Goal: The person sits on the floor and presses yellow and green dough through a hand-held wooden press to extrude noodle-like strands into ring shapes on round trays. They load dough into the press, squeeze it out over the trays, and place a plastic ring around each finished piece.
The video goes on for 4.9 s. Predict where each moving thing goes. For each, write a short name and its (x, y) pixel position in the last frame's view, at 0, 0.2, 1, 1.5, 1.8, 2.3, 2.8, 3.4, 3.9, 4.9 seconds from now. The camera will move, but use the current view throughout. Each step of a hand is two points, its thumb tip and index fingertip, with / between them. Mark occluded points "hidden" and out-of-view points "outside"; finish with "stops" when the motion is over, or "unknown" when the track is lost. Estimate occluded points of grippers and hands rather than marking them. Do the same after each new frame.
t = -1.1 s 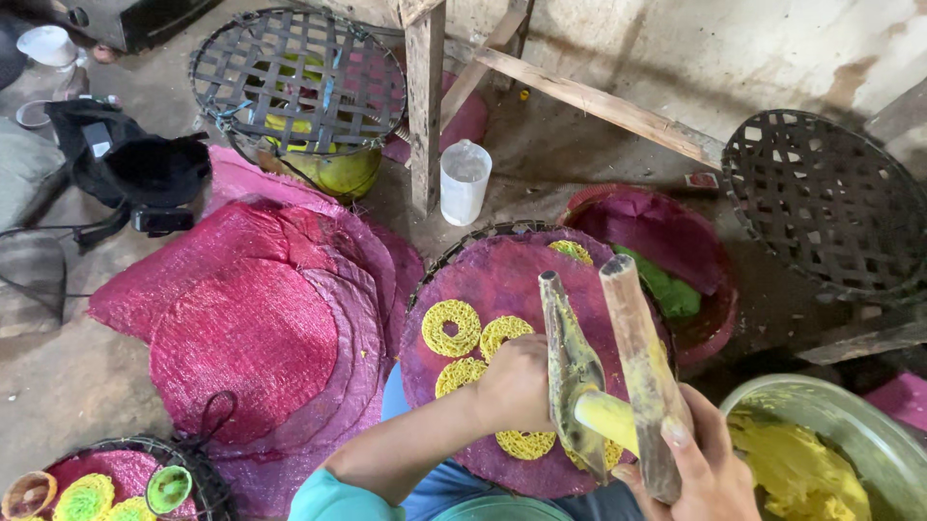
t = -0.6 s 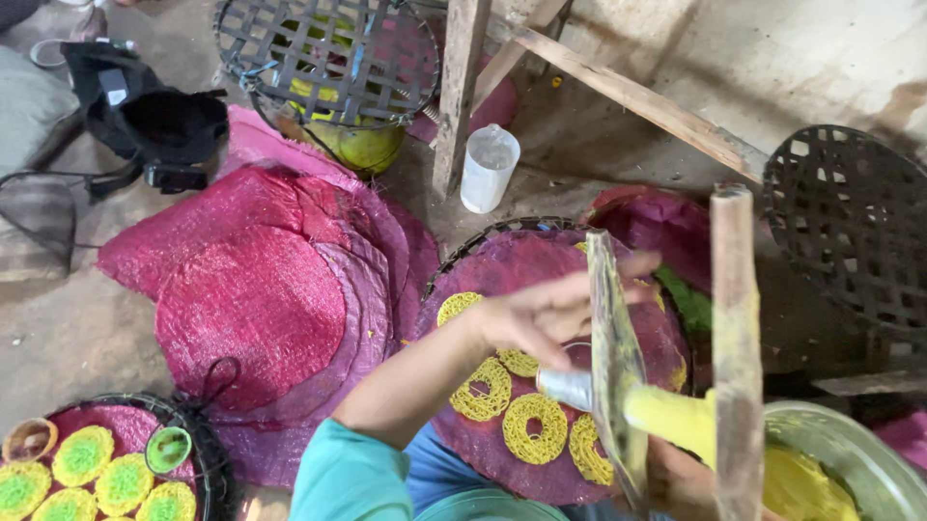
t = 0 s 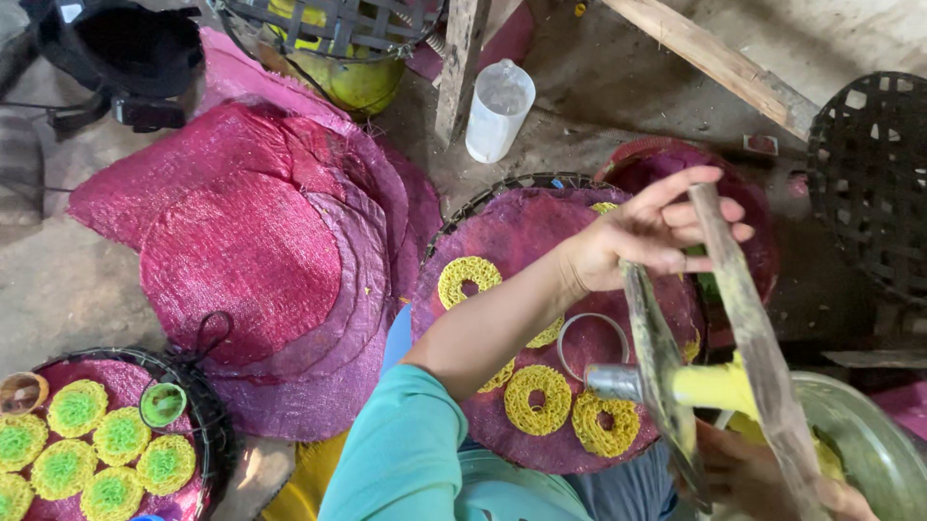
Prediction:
wooden hand-held dough press: (710, 373) (680, 359) (668, 337) (636, 340) (673, 277) (356, 334) (335, 333) (337, 338) (341, 351) (631, 393)
white plastic ring: (594, 349) (594, 349) (594, 349) (594, 349) (594, 349) (580, 352) (664, 350) (647, 384) (526, 423) (526, 423)
left hand: (667, 254)/(718, 177) (599, 180)/(649, 186) (572, 158)/(604, 178) (532, 152)/(598, 170) (612, 304)/(633, 216) (397, 299)/(428, 313) (369, 312)/(400, 291) (375, 327)/(395, 297) (392, 350)/(409, 317) (550, 393)/(597, 307)
right hand: (743, 444)/(686, 420) (756, 440)/(684, 412) (724, 428)/(693, 396) (680, 440)/(653, 395) (696, 409)/(673, 316) (616, 352)/(628, 355) (690, 361)/(698, 360) (675, 383)/(693, 390) (679, 354)/(668, 351) (692, 488)/(633, 459)

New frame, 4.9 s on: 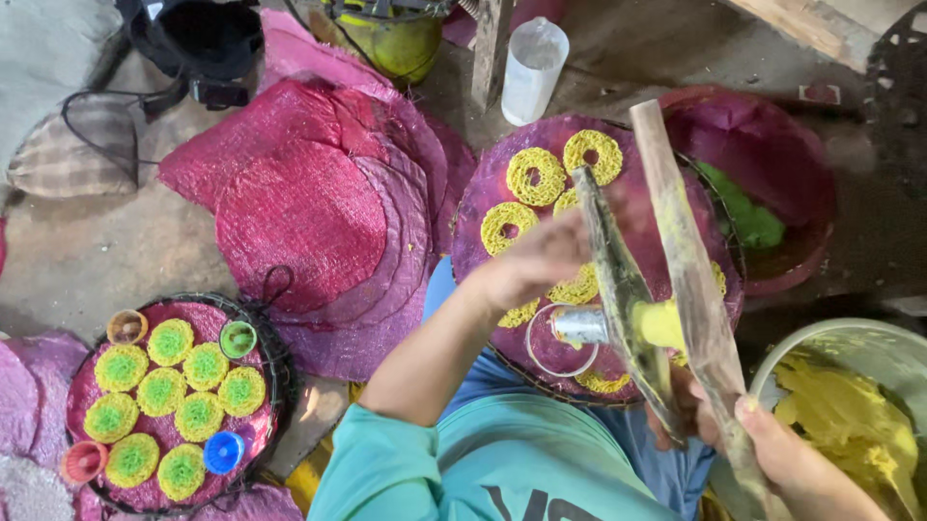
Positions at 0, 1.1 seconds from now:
wooden hand-held dough press: (666, 311) (610, 299)
left hand: (578, 267)/(626, 200) (465, 155)/(523, 147)
right hand: (727, 394)/(668, 376) (678, 356)/(679, 385)

